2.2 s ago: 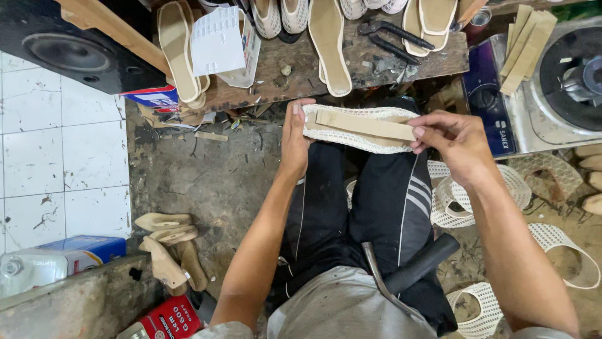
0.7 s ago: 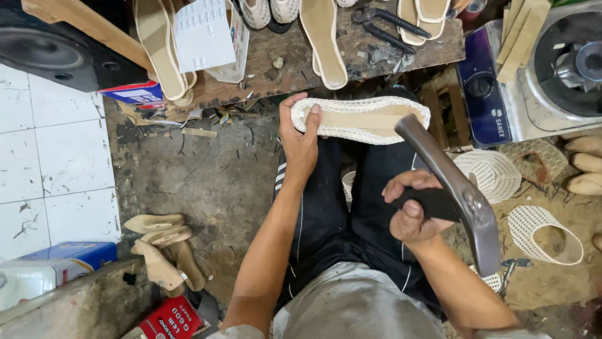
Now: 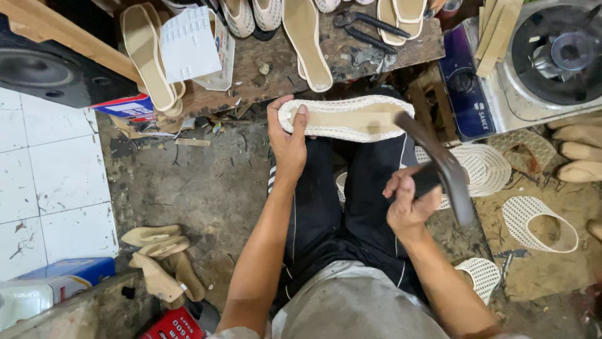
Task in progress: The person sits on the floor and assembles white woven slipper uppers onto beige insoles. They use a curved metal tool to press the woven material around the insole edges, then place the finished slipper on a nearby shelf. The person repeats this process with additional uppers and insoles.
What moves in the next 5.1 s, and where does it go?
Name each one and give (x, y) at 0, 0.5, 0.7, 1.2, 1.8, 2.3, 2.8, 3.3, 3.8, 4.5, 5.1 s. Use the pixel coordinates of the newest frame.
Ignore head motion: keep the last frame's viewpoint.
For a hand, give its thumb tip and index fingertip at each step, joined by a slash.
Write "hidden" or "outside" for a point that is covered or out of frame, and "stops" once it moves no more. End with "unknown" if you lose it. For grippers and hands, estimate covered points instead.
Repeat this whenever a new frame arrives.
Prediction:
white woven slipper on a wooden last: (346, 119) (348, 119) (347, 119) (352, 120) (347, 141) (390, 205) (375, 179) (336, 129) (261, 51) outside outside
tan cardboard strip: (349, 120) (345, 119) (367, 117) (355, 119) hidden hidden hidden hidden hidden hidden hidden
curved metal hammer with black handle: (437, 171) (456, 158) (363, 141) (388, 186) (399, 256) (385, 256) (371, 257) (371, 257) (371, 257) (366, 257) (365, 263)
left hand: (303, 109)/(292, 97) (288, 108)/(293, 96) (275, 110)/(292, 97) (278, 112)/(299, 98) (271, 127)/(295, 114) (323, 193)/(360, 196) (333, 158)/(343, 134) (321, 168)/(308, 135) (266, 95)/(258, 79) (253, 11)/outside (367, 234)/(371, 224)
right hand: (398, 164)/(397, 166) (417, 162)/(411, 161) (358, 167)/(364, 159) (343, 172)/(352, 157) (430, 209)/(426, 212) (406, 226)/(408, 190) (370, 225)/(395, 171) (344, 191)/(376, 129) (354, 184)/(358, 149) (354, 240)/(352, 228) (371, 239)/(375, 223)

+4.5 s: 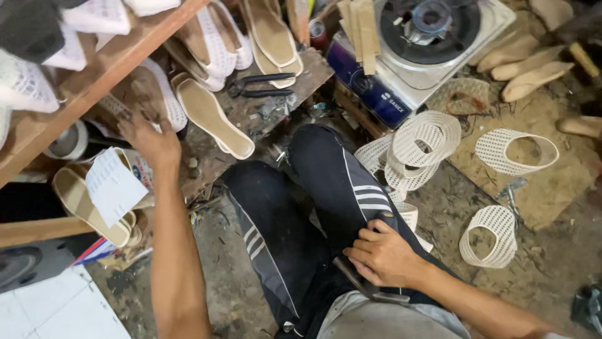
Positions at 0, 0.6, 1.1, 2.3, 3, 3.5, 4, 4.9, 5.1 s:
curved metal hammer with black handle: (369, 278) (366, 285) (368, 256) hidden hidden hidden hidden (318, 224) (338, 224)
bare wooden shoe last: hidden hidden hidden (549, 8) (510, 17) (487, 22) (570, 141) (474, 214) (418, 179)
left hand: (166, 114)/(137, 100) (362, 252)/(361, 240) (376, 275)/(372, 236) unknown
right hand: (354, 263)/(346, 253) (364, 259)/(359, 243) outside/(580, 292) (521, 90)/(518, 90) unknown

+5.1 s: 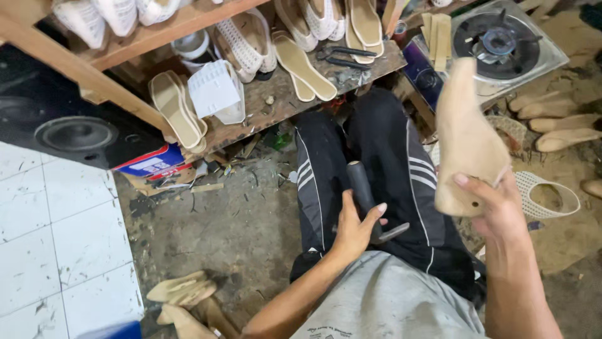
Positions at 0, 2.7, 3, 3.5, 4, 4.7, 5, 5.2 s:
curved metal hammer with black handle: (365, 202) (387, 164) (387, 164) (387, 164) (387, 164) (387, 164) (373, 216) (386, 209)
bare wooden shoe last: (468, 146) (319, 154) (318, 155) (341, 128) (343, 147) (333, 139) (305, 156) (290, 166)
beige insole with cream edging: hidden hidden outside (280, 175) (309, 145) (314, 147) (314, 160) (299, 170)
right hand: (457, 177)/(469, 135) (338, 164)/(330, 145) (344, 166)/(326, 141) (364, 162)/(359, 132) (363, 190)/(360, 168) (382, 189)/(372, 153) (371, 225)/(365, 212) (381, 235)/(386, 228)

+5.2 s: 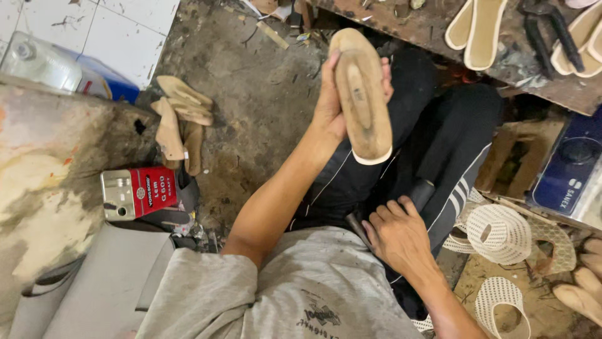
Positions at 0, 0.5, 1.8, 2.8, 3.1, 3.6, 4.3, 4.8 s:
curved metal hammer with black handle: (395, 215) (401, 237) stops
bare wooden shoe last: (361, 94) (379, 91) (446, 125) (396, 122) (403, 133) (409, 137) (413, 136) (423, 128)
beige insole with cream edging: (363, 105) hidden (442, 99) (409, 105) (413, 119) (417, 124) (422, 121) (433, 114)
left hand: (336, 48)/(386, 58) (361, 51)/(407, 53) (473, 118)/(508, 79) (364, 116)/(373, 80) (363, 124)/(371, 87) (363, 132)/(372, 93) (371, 129)/(379, 90) (387, 118)/(395, 77)
right hand: (365, 222)/(374, 221) (375, 185)/(406, 149) (447, 161)/(448, 125) (449, 150)/(426, 108) (506, 44)/(507, 29) (432, 63)/(431, 54) (427, 62)/(428, 53) (408, 70)/(403, 62)

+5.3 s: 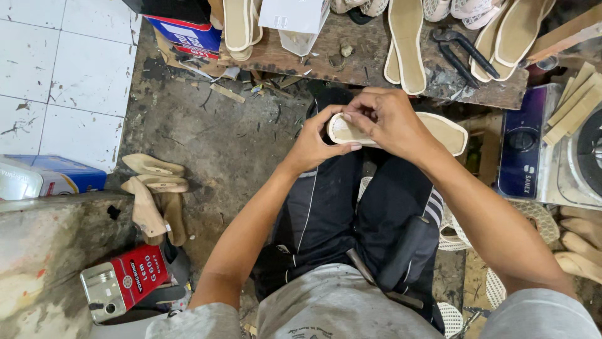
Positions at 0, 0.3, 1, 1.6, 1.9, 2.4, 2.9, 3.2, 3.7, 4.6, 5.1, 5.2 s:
curved metal hammer with black handle: (400, 261) (400, 261) (391, 272) (419, 144) (417, 137) (392, 126) (391, 125) (386, 175) (405, 273) stops
bare wooden shoe last: (387, 149) (388, 148) (389, 145) (377, 148) (374, 148) (380, 146) (385, 144) (389, 142) (422, 154) (371, 176) (378, 139) (378, 139)
beige insole with cream edging: (400, 133) (402, 134) (391, 129) (388, 133) (387, 134) (389, 134) (392, 132) (387, 125) (420, 137) (404, 129) hidden hidden
left hand: (356, 148)/(353, 112) (353, 149)/(350, 115) (351, 145)/(351, 110) (351, 149)/(349, 113) (350, 149)/(346, 114) (348, 149)/(345, 115) (346, 146)/(345, 113) (340, 139)/(345, 103) (409, 174)/(441, 133) (337, 133)/(354, 113) (320, 121)/(322, 111) (320, 120)/(322, 112)
right hand: (349, 118)/(351, 111) (346, 120)/(349, 114) (410, 262)/(395, 250) (388, 160)/(388, 149) (383, 153)/(381, 151) (373, 150)/(376, 154) (367, 145)/(371, 151) (382, 198)/(386, 184) (452, 222)/(445, 217) (437, 153)/(427, 152) (424, 139)/(419, 157) (424, 139)/(418, 155)

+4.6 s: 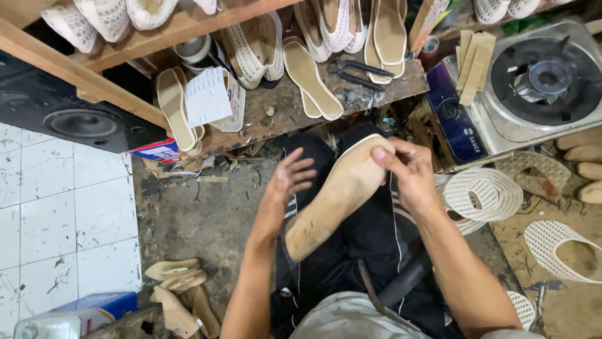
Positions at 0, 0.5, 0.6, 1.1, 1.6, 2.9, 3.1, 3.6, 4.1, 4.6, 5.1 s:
bare wooden shoe last: (339, 198) (337, 163) (336, 163) (333, 164) (321, 162) (310, 162) (306, 163) stops
white woven slipper upper: (564, 251) (564, 251) (564, 251) (564, 251) (564, 251) (564, 251) (564, 251) (568, 255) (546, 271) (459, 257) (459, 257)
left hand: (285, 176)/(300, 153) (284, 170)/(285, 161) (285, 170)/(286, 161) (273, 169)/(274, 160) (253, 202)/(243, 185) (211, 194)/(198, 174) (200, 191)/(185, 172) (184, 228)/(167, 211) (203, 241)/(193, 229) (203, 259)/(211, 238) (224, 249)/(220, 239)
right hand: (376, 155)/(372, 157) (378, 145)/(384, 161) (378, 146)/(382, 160) (391, 155)/(394, 152) (417, 252)/(416, 250) (474, 268)/(475, 263) (497, 270)/(510, 274) (519, 281)/(536, 273) (505, 282)/(518, 279) (444, 276)/(459, 279) (391, 258)/(401, 245)

